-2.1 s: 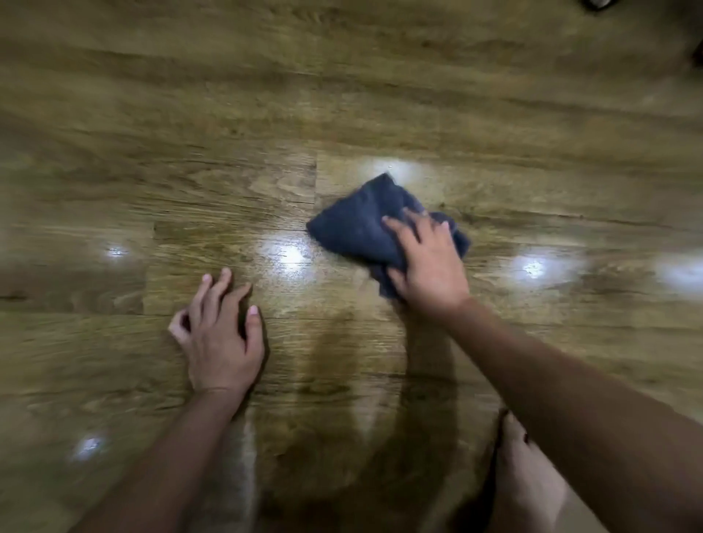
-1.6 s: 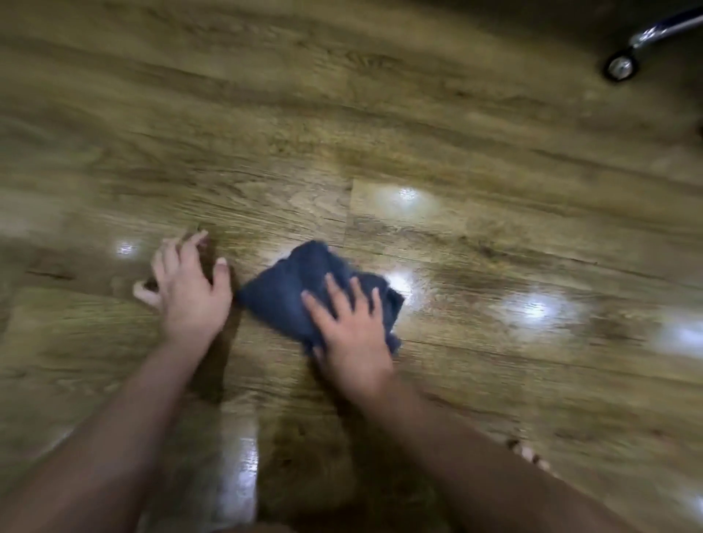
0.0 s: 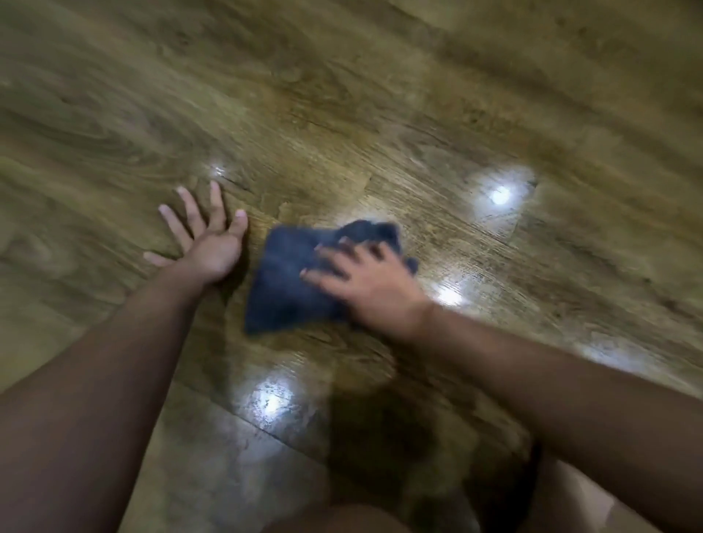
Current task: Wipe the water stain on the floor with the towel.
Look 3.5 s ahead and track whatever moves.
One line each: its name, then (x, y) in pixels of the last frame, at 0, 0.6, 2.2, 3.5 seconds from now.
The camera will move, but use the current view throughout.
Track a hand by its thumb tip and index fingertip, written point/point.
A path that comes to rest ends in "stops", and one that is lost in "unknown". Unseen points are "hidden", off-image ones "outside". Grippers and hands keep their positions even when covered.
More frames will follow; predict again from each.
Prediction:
dark gray towel: (316, 273) (376, 179) (166, 507) (13, 495)
left hand: (245, 211)/(220, 186) (244, 207)/(224, 184) (51, 416)/(38, 393) outside
right hand: (341, 298)/(309, 265) (361, 220)/(372, 167) (203, 490)/(176, 511) (66, 483)/(0, 512)

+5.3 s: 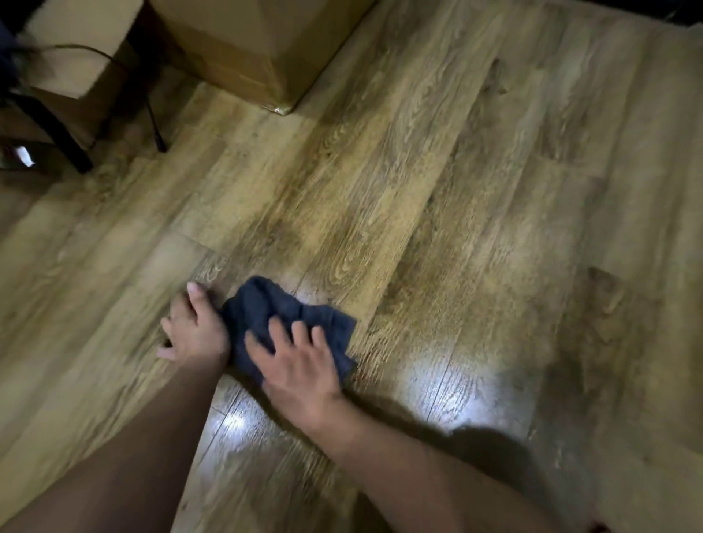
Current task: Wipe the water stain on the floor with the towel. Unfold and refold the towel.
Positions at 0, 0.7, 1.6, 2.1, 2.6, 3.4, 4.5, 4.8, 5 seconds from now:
dark gray towel: (283, 327) (543, 402) hidden hidden hidden hidden hidden hidden hidden
left hand: (199, 288)/(193, 297) (440, 317)/(426, 324) unknown
right hand: (269, 368)/(257, 327) (553, 408)/(544, 359) unknown

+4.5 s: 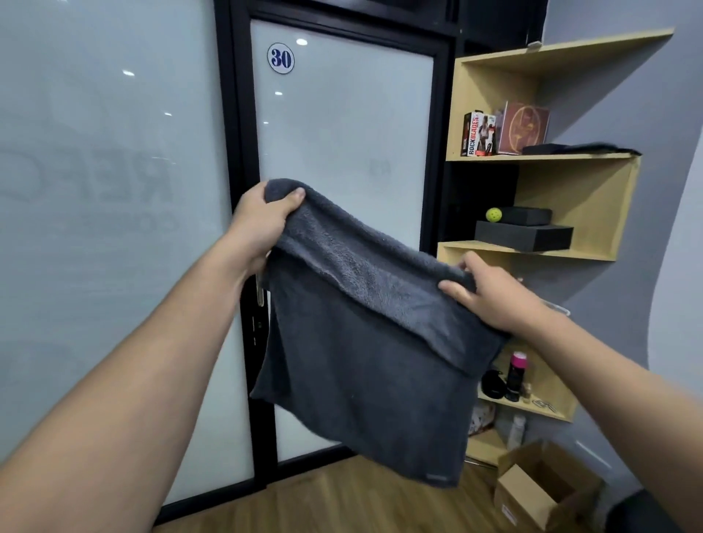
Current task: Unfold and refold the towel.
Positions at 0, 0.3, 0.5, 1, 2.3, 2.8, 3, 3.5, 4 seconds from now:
dark gray towel: (373, 341) (307, 388) (307, 383) (381, 384) (363, 353) (340, 340) (346, 347) (338, 354) (339, 393)
left hand: (304, 190)/(301, 188) (373, 241)/(371, 240) (356, 229)/(352, 252) (327, 345)/(325, 334) (380, 218)/(368, 232) (239, 223)/(242, 226) (184, 246)/(183, 257) (177, 241)/(188, 240) (206, 241)/(200, 250)
right hand: (440, 286)/(457, 277) (318, 298)/(354, 255) (359, 266)/(345, 258) (373, 208)/(377, 224) (407, 328)/(409, 336) (428, 303)/(440, 306) (443, 290)/(461, 303) (440, 332)/(468, 353) (437, 387)/(463, 404)

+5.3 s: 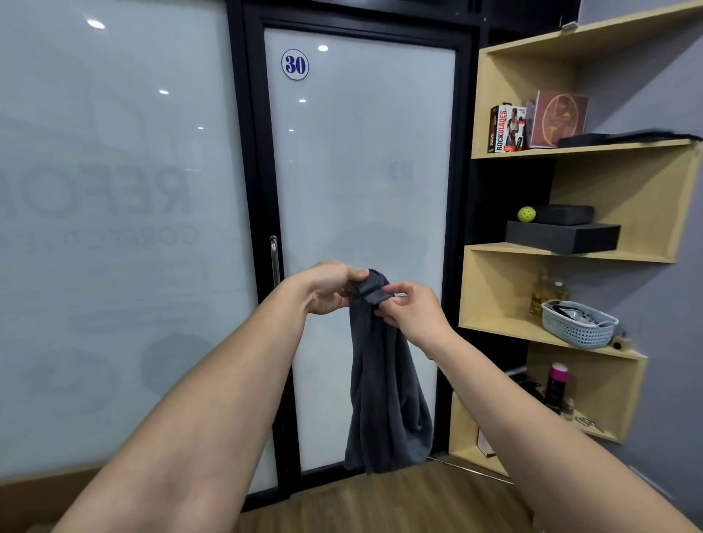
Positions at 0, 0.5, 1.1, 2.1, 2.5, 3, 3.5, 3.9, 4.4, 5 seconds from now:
dark gray towel: (384, 379) (376, 408) (363, 358) (382, 320) (380, 320) (370, 521) (362, 426) (353, 356) (348, 342) (351, 411)
left hand: (365, 275)/(373, 282) (381, 273)/(389, 292) (329, 233)/(333, 234) (274, 230)/(280, 228) (274, 204)/(283, 204) (308, 452)/(313, 493) (270, 389)/(277, 396) (265, 305)/(268, 323) (252, 303)/(254, 290) (280, 352)/(277, 357)
right hand: (385, 304)/(380, 295) (380, 284)/(388, 299) (388, 369)/(418, 375) (476, 234)/(481, 229) (476, 227)/(490, 218) (410, 432)/(410, 468) (419, 363)/(419, 366) (428, 304)/(436, 320) (453, 303)/(445, 279) (426, 341)/(432, 342)

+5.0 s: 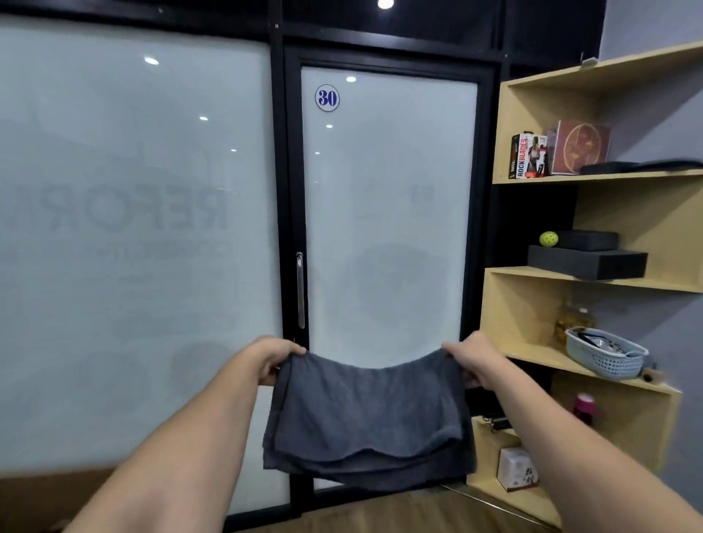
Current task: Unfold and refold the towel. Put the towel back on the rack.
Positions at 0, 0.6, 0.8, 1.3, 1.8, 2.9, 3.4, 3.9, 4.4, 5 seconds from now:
dark gray towel: (371, 418) (390, 375) (373, 353) (387, 316) (383, 313) (408, 312) (473, 274) (506, 279) (520, 339) (532, 348)
left hand: (307, 358)/(304, 363) (381, 290)/(375, 310) (393, 297)/(383, 294) (368, 259)/(371, 249) (345, 275)/(340, 270) (398, 262)/(394, 268) (445, 247)/(443, 257) (478, 260)/(478, 268) (503, 327)/(503, 325) (512, 342)/(510, 341)
right hand: (444, 355)/(450, 357) (382, 297)/(387, 317) (401, 300)/(376, 295) (430, 290)/(424, 298) (404, 243)/(403, 256) (437, 312)/(442, 321) (512, 257)/(507, 264) (527, 261)/(528, 266) (542, 329)/(540, 331) (543, 333)/(546, 337)

